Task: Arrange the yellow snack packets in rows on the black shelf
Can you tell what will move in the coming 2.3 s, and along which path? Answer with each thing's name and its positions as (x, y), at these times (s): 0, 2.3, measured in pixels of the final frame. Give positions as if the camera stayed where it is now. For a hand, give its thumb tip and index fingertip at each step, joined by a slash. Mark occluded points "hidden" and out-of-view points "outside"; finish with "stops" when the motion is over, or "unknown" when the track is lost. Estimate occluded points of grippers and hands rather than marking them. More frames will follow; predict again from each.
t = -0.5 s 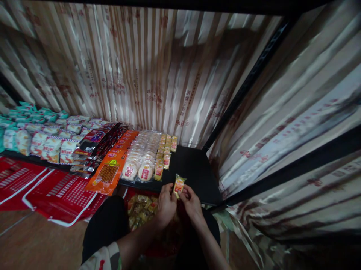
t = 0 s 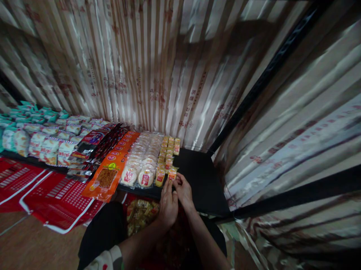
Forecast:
left hand: (174, 193)/(173, 181) (154, 246)/(159, 228)

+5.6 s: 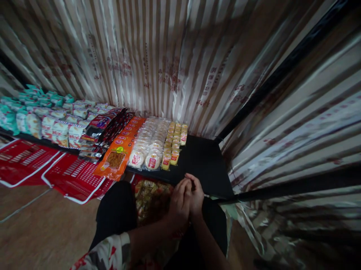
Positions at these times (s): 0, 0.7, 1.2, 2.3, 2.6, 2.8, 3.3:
yellow snack packet: hidden hidden (161, 199) (183, 187) (183, 189) (186, 189) (189, 181)
left hand: (187, 193)/(189, 182) (152, 205)/(154, 200) (156, 206)/(157, 192) (173, 193)/(176, 182) (176, 188)/(178, 183) (180, 188)/(180, 185) (188, 192)/(183, 189)
right hand: (188, 182)/(186, 176) (161, 203)/(157, 201) (168, 203)/(166, 198) (193, 199)/(191, 189) (193, 197)/(189, 196) (195, 197)/(191, 196) (192, 188)/(190, 184)

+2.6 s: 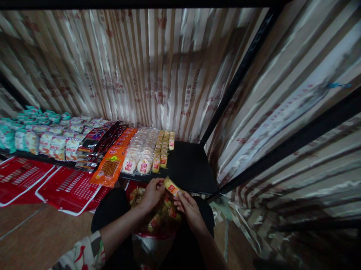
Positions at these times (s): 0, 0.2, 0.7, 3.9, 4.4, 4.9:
yellow snack packet: (172, 188) (174, 187) (176, 180) (171, 147) stops
yellow snack packet: hidden hidden hidden hidden (152, 193) (160, 195)
left hand: (164, 186)/(166, 182) (167, 186)/(167, 184) (175, 189)/(171, 187) unknown
right hand: (178, 192)/(176, 193) (180, 191)/(178, 193) (176, 184)/(176, 182) (157, 205)/(154, 199) (157, 199)/(155, 196) (162, 201)/(162, 196)

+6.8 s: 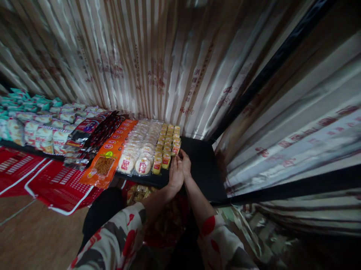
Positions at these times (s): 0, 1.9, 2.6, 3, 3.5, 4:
yellow snack packet: hidden (167, 198) (178, 182) (182, 181) (184, 174) (178, 159)

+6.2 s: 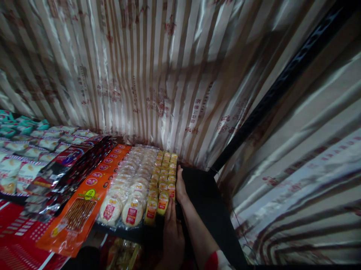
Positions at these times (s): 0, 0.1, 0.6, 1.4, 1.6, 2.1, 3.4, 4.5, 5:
left hand: (176, 221)/(174, 203) (176, 221)/(174, 203) (175, 221)/(173, 203) (176, 221)/(174, 203) (178, 224)/(176, 207) (162, 227)/(164, 208) (164, 230)/(164, 210) (157, 230)/(154, 209) (159, 231)/(159, 211)
right hand: (182, 168)/(178, 164) (184, 165)/(178, 162) (180, 159)/(171, 157) (185, 174)/(182, 168) (190, 187)/(186, 178) (180, 194)/(176, 185) unknown

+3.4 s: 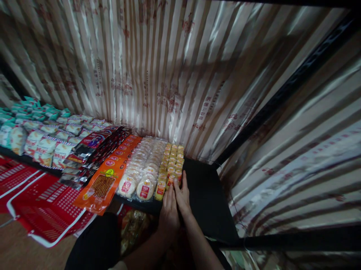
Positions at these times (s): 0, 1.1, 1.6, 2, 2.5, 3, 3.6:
left hand: (172, 205)/(173, 190) (167, 204)/(165, 189) (168, 205)/(169, 190) (177, 206)/(178, 192) (174, 203)/(176, 190) (174, 203)/(175, 189) (165, 253)/(172, 241)

